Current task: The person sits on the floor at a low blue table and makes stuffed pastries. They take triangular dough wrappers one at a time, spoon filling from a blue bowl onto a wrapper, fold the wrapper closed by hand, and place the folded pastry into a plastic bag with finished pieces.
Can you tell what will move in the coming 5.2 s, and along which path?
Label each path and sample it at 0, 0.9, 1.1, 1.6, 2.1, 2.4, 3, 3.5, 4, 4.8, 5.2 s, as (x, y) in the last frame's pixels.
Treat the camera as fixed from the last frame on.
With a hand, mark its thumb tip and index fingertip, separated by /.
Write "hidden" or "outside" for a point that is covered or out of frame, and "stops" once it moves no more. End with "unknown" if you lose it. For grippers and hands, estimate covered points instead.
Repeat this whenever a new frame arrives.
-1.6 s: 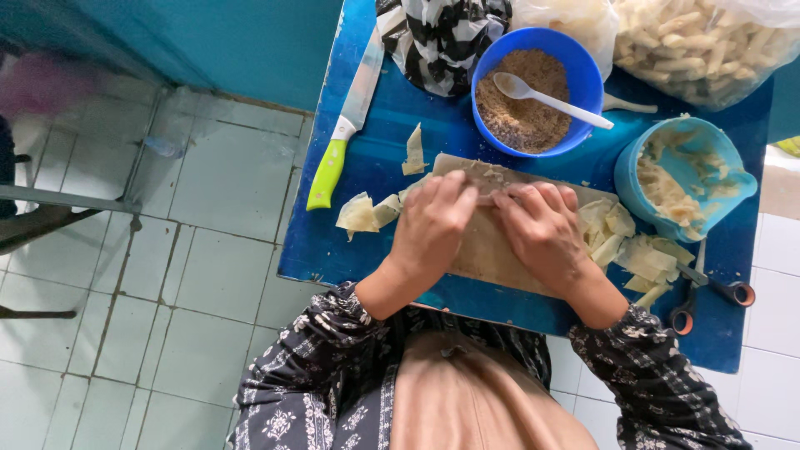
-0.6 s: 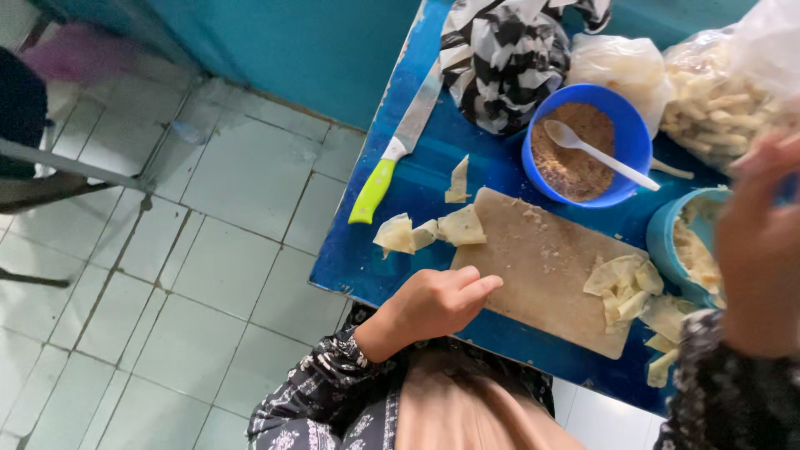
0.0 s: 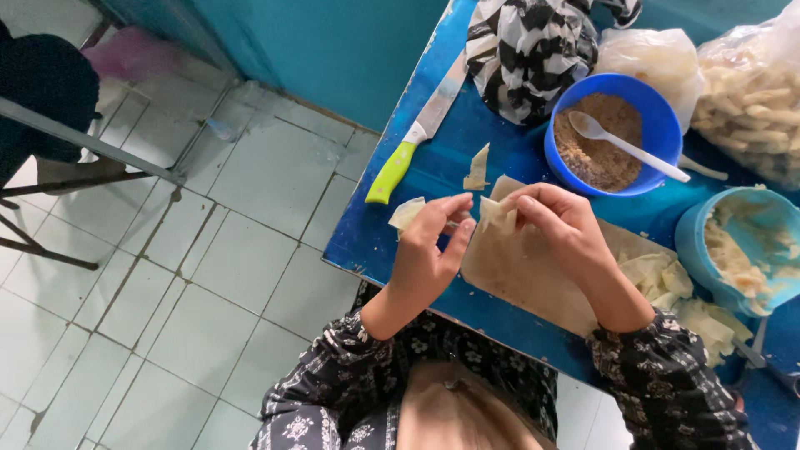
pale dough wrapper: (496, 216) (469, 179) stops
triangular dough wrapper: hidden hidden hidden (635, 271) (640, 279) (643, 291) (602, 264) (564, 298) (554, 282) stops
yellowish dough wrapper: hidden hidden hidden hidden hidden hidden (645, 272) (645, 272) (645, 272) (621, 293) (605, 319)
small dough wrapper piece: (406, 214) (425, 222) (423, 223) (434, 230) stops
left hand: (466, 221)/(467, 199) (419, 223)/(415, 213) (412, 220)/(417, 197) (432, 238)/(437, 223) (610, 288)/(619, 283) (615, 295)/(638, 263) (599, 258)/(603, 267) (564, 284)/(572, 270) (545, 265)/(553, 247) (597, 314)/(599, 287) (547, 320)/(550, 309)
right hand: (523, 200)/(508, 203) (464, 214)/(459, 193) (451, 223)/(450, 210) (627, 306)/(646, 300) (654, 315)/(665, 307) (693, 297)/(666, 293) (588, 297)/(602, 278) (585, 294)/(587, 278) (630, 301)/(646, 289) (647, 289)/(628, 283) (618, 316)/(621, 309)

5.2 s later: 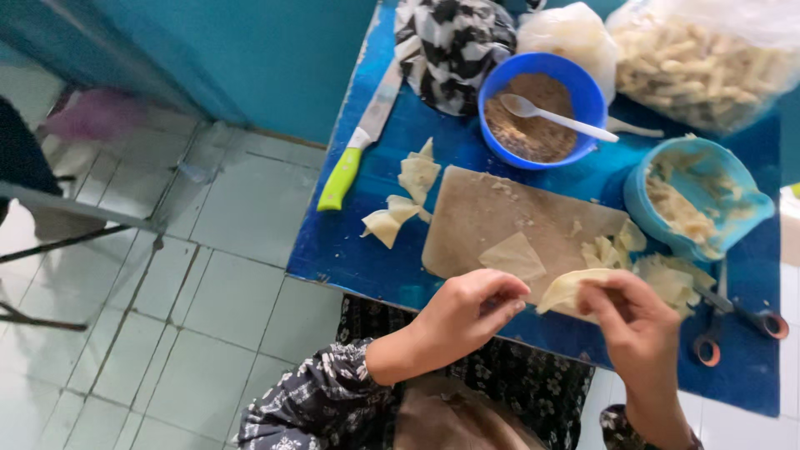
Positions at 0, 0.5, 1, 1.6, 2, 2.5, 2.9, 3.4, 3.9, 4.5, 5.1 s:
yellowish dough wrapper: (572, 290) (603, 252) stops
small dough wrapper piece: (381, 226) (381, 226) (396, 218) (427, 270) (495, 271) (510, 298) (512, 273) (511, 272) (511, 272) hidden hidden
left hand: (514, 299)/(515, 289) (388, 217)/(375, 195) (402, 229)/(395, 222) (415, 265)/(413, 244) (394, 237)/(399, 205) (494, 295)/(497, 273) (497, 268)/(493, 262) (480, 268)/(496, 246) (478, 258)/(480, 243) (494, 283)/(500, 272) (499, 268)/(488, 259)
right hand: (587, 286)/(590, 278) (654, 283)/(672, 264) (560, 267)/(544, 261) (448, 262)/(433, 265) (512, 268)/(496, 258) (516, 298)/(513, 289) (533, 281)/(561, 259) (667, 249)/(672, 236) (665, 254)/(683, 243) (563, 275)/(535, 241) (567, 261)/(546, 232)

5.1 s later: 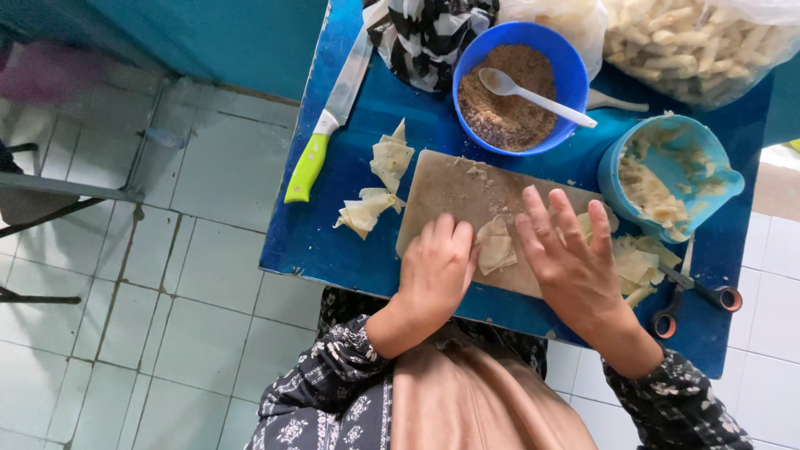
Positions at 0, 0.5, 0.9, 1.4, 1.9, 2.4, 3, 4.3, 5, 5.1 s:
white plastic spoon: (536, 99) (533, 97) (507, 97) (537, 109) (570, 126) (535, 270) (586, 154) (541, 100) stops
left hand: (476, 249)/(465, 241) (481, 247)/(481, 226) (477, 248)/(479, 232) (475, 246)/(478, 232) (474, 248)/(475, 230) (474, 245)/(475, 223) (481, 244)/(484, 226) (481, 260)/(493, 242) (487, 258)/(480, 251) (486, 254)/(481, 248)
right hand: (542, 241)/(523, 213) (571, 112)/(581, 107) (526, 102)/(522, 97) (583, 99)/(564, 103) (640, 134)/(612, 136) (574, 300)/(568, 288) (652, 177)/(613, 163) (507, 266)/(505, 252) (503, 256)/(510, 253) (504, 258)/(507, 251)

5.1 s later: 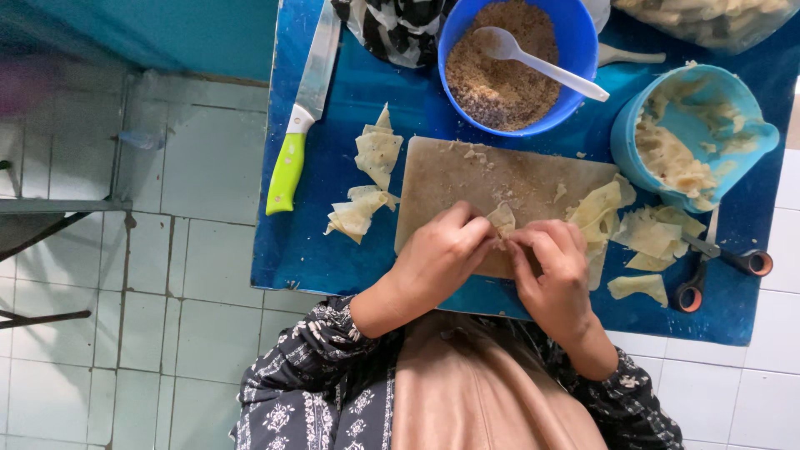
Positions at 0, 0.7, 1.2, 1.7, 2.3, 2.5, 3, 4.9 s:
left hand: (492, 242)/(486, 236) (478, 256)/(495, 242) (491, 241)/(489, 238) (480, 247)/(491, 236) (475, 246)/(481, 233) (480, 231)/(477, 226) (491, 206)/(487, 200) (404, 223)/(400, 213)
right hand: (511, 243)/(514, 236) (518, 252)/(510, 239) (522, 257)/(517, 246) (513, 241)/(514, 233) (513, 242)/(509, 227) (515, 239)/(512, 227) (519, 223)/(519, 216) unknown

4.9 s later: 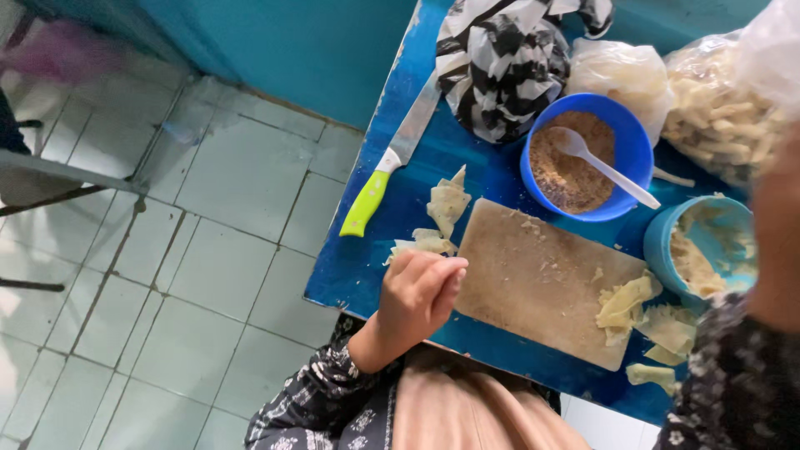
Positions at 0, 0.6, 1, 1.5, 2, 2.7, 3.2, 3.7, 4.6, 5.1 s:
pale dough wrapper: (446, 205) (460, 208) (461, 234) (419, 205) (433, 198) stops
yellowish dough wrapper: (624, 301) (624, 301) (624, 301) (624, 301) (624, 301) (622, 300) (671, 314) hidden hidden hidden
thin triangular dough wrapper: hidden hidden hidden hidden hidden hidden (638, 308) (630, 321) (540, 318) (532, 305)
left hand: (457, 271)/(457, 261) (411, 236)/(406, 204) (448, 228)/(448, 218) (412, 197)/(411, 187) (414, 213)/(422, 183) (590, 317)/(608, 305) (615, 321)/(638, 284) (623, 306)/(636, 302) (523, 309)/(542, 302) (512, 307)/(525, 279)

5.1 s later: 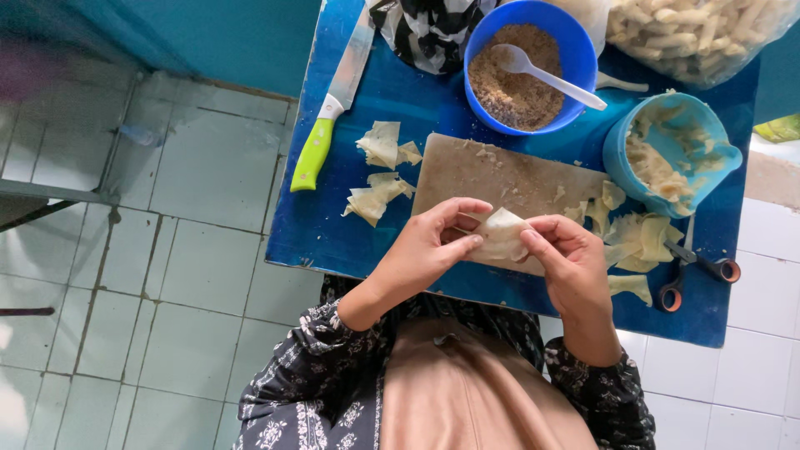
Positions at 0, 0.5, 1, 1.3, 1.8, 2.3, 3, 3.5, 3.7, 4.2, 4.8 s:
thin triangular dough wrapper: (501, 236) (513, 223) (507, 231) (487, 233) (492, 228) (503, 242) (492, 221) (504, 215) stops
small dough wrapper scrap: (366, 204) (366, 204) (366, 204) (366, 204) (366, 204) (366, 204) (366, 204) (371, 201) (413, 221) (503, 223) (497, 224)
left hand: (480, 240)/(490, 211) (479, 223)/(485, 196) (481, 229)/(498, 226) (462, 222)/(469, 211) (475, 249)/(487, 233) (499, 240)/(504, 227) (443, 238)/(434, 218) (360, 197)/(363, 191) (397, 220)/(409, 215) (487, 226)/(481, 219) (470, 214)/(459, 198)
right hand: (528, 235)/(522, 228) (534, 226)/(531, 218) (532, 230)/(528, 203) (512, 243)/(515, 229) (514, 239)/(514, 228) (539, 240)/(532, 199) (519, 217)/(522, 191) (449, 225)/(438, 206) (429, 225)/(419, 211) (507, 232)/(515, 218) (639, 203)/(648, 198)

